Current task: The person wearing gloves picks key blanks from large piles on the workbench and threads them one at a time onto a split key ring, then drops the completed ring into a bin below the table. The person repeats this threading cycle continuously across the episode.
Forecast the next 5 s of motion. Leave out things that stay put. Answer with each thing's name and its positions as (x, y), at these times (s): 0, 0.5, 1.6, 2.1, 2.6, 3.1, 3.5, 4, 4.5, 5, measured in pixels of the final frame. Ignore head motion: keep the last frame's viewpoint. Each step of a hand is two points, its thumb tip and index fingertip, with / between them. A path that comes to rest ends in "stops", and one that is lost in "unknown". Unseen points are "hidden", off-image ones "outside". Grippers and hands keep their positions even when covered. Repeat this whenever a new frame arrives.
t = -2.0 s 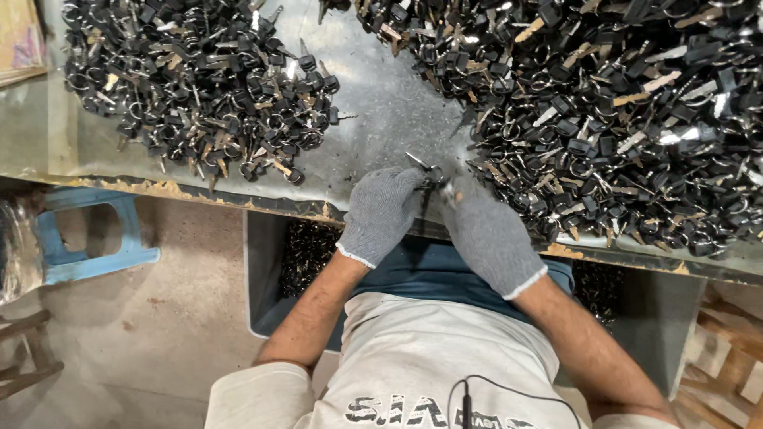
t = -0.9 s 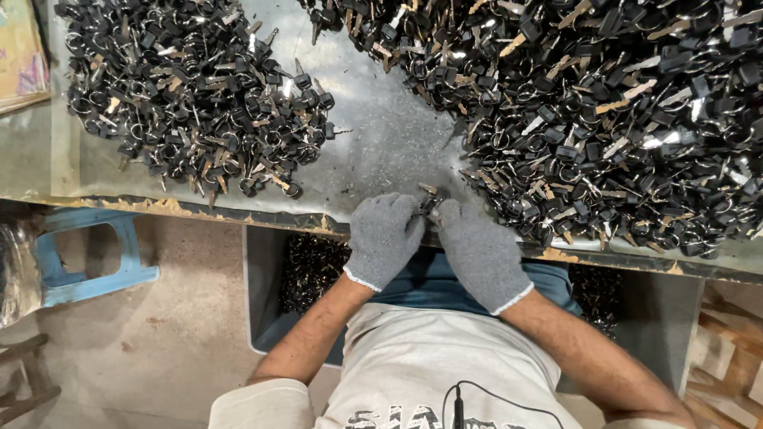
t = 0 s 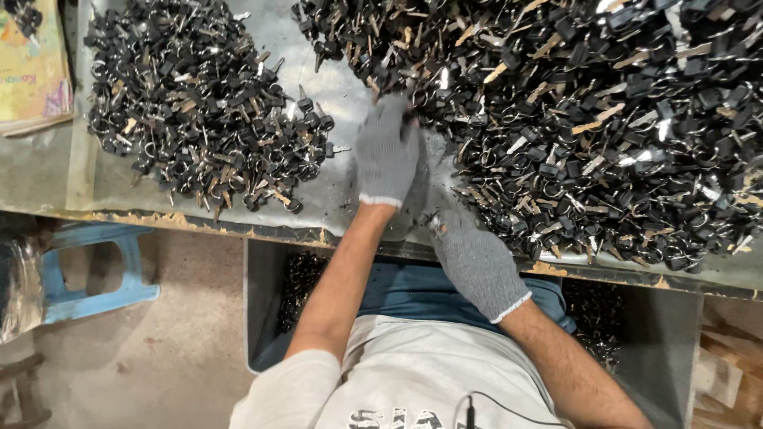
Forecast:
small metal hand tool: (435, 222) (442, 215) (437, 213) (445, 221) (438, 216) (433, 211) (425, 218) (424, 211) (435, 223) (442, 203)
black-headed keys on a ring: hidden (409, 199) (423, 206) (427, 197) (429, 197) (428, 192) (426, 187) (431, 189) (428, 206) (426, 196)
left hand: (414, 118)/(408, 104) (417, 210)/(409, 192) (415, 230)/(412, 211) (415, 210)/(415, 189) (414, 210)/(420, 192) (412, 215)/(414, 199) (408, 218)/(412, 185) (408, 216)/(418, 193) (410, 217)/(410, 200) (412, 222)/(416, 202)
right hand: (436, 237)/(449, 217) (442, 234)/(451, 199) (433, 227)/(447, 215) (440, 235)/(453, 200) (441, 224)/(445, 214) (440, 221)/(450, 202) (435, 227)/(445, 215) (426, 233)/(433, 231) (443, 239)/(453, 220) (434, 219)/(438, 213)

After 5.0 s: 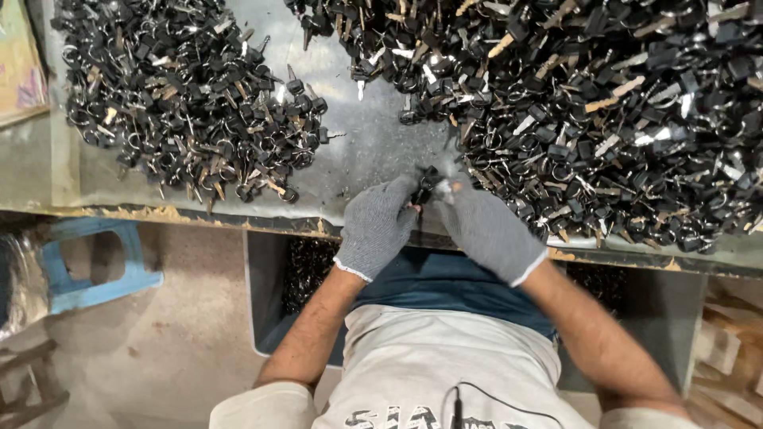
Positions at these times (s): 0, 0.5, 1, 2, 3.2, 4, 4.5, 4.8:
small metal hand tool: (444, 188) (435, 204) (438, 207) hidden (442, 193) (432, 196) (453, 197) (433, 199)
left hand: (413, 209)/(416, 188) (415, 210)/(414, 203) (417, 219)/(412, 212) (425, 195)/(420, 180) (417, 208)/(415, 196) (421, 214)/(409, 215) (424, 205)/(424, 182) (414, 207)/(412, 189)
right hand: (436, 205)/(440, 198) (441, 217)/(447, 199) (435, 226)/(446, 213) (432, 224)/(442, 198) (439, 212)/(450, 202) (434, 213)/(444, 204) (448, 224)/(463, 212) (432, 215)/(443, 190)

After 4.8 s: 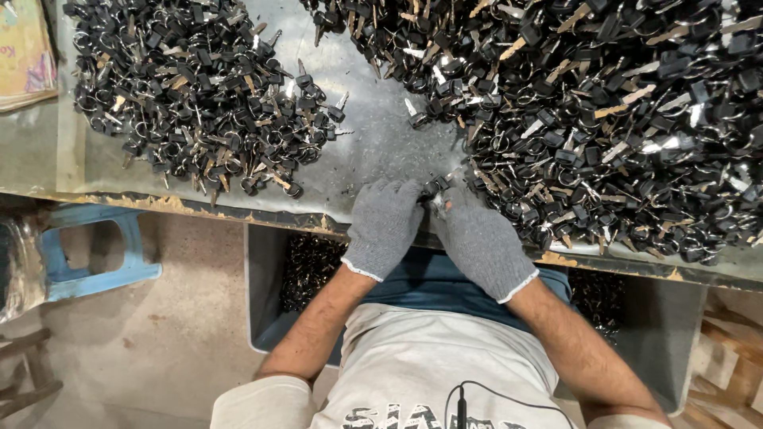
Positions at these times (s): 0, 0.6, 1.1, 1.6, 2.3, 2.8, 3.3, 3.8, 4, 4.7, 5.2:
black-headed keys on a ring: (417, 118) (417, 118) (417, 118) (417, 118) (417, 118) (417, 118) (437, 175) (432, 188) stops
left hand: (419, 208)/(417, 190) (422, 209)/(423, 196) (421, 209)/(425, 192) (418, 209)/(423, 186) (424, 219)/(417, 214) (396, 131)/(380, 101) (431, 187)/(426, 162) (418, 202)/(426, 184) (421, 202)/(421, 188) (416, 204)/(419, 189) (412, 207)/(423, 186)
right hand: (436, 216)/(448, 192) (452, 221)/(458, 211) (444, 214)/(455, 204) (436, 213)/(444, 208) (444, 221)/(451, 213) (440, 225)/(453, 212) (443, 218)/(450, 199) (447, 207)/(452, 204) (443, 206)/(452, 187) (447, 209)/(453, 202) (431, 214)/(442, 206)

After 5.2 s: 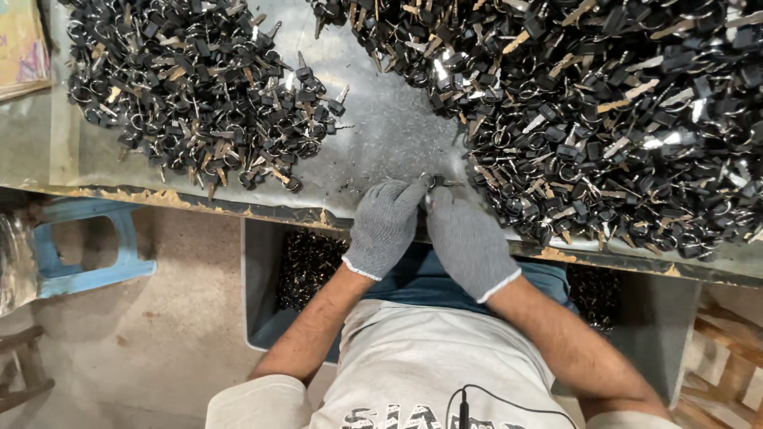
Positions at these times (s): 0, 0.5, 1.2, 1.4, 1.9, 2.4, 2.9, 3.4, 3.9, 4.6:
small metal hand tool: (436, 203) (434, 210) (450, 207) (447, 206) (450, 188) (445, 199) (441, 208) (434, 194) (440, 199) (449, 196)
left hand: (412, 202)/(423, 181) (412, 207)/(407, 205) (433, 195)/(435, 177) (419, 196)/(413, 172) (417, 199)/(420, 183) (413, 204)/(425, 178) (418, 202)/(410, 197) (417, 204)/(415, 196) (330, 100)/(317, 87) (429, 188)/(431, 164)
right hand: (431, 209)/(442, 202) (449, 225)/(453, 212) (447, 226)/(462, 212) (447, 223)/(466, 207) (441, 211)/(445, 202) (439, 209)/(451, 198) (449, 224)/(457, 209) (438, 209)/(453, 195) (440, 214)/(454, 197) (449, 212)/(465, 186)

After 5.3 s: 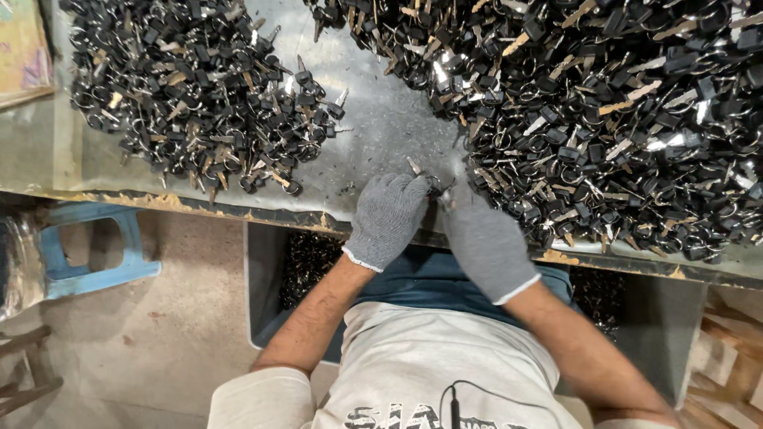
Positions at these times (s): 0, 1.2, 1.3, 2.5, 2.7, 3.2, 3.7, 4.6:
small metal hand tool: (446, 198) (437, 187) (439, 202) (441, 207) (438, 202) (445, 196) (440, 200) (431, 207)
left hand: (425, 198)/(424, 183) (416, 205)/(417, 182) (417, 208)/(415, 189) (417, 199)/(416, 172) (415, 194)/(417, 174) (415, 203)/(412, 183) (414, 205)/(421, 181) (409, 208)/(419, 184)
right hand: (449, 209)/(462, 186) (436, 205)/(447, 191) (443, 212)/(457, 200) (443, 229)/(456, 202) (437, 212)/(453, 186) (438, 215)/(454, 197) (447, 205)/(451, 200) (443, 217)/(453, 212)

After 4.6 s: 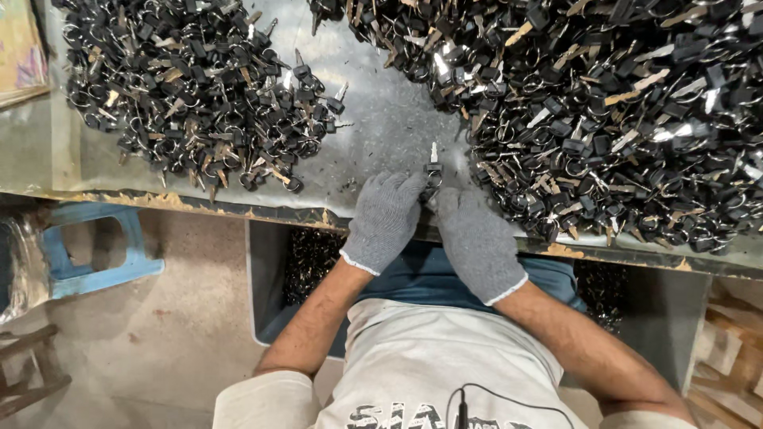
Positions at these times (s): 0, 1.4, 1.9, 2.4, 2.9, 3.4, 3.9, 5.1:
small metal hand tool: (433, 201) hidden hidden (442, 200) (443, 203) (446, 204) (449, 193) (438, 201)
left hand: (411, 203)/(421, 179) (414, 207)/(426, 183) (417, 206)/(422, 187) (420, 207)/(415, 201) (422, 211)/(415, 210) (415, 201)/(409, 193) (414, 203)/(412, 195) (409, 157)/(401, 132)
right hand: (446, 211)/(455, 206) (443, 214)/(452, 212) (450, 204)/(461, 200) (446, 213)/(457, 201) (440, 216)/(453, 203) (449, 219)/(459, 201) (439, 210)/(443, 194) (435, 217)/(451, 187)

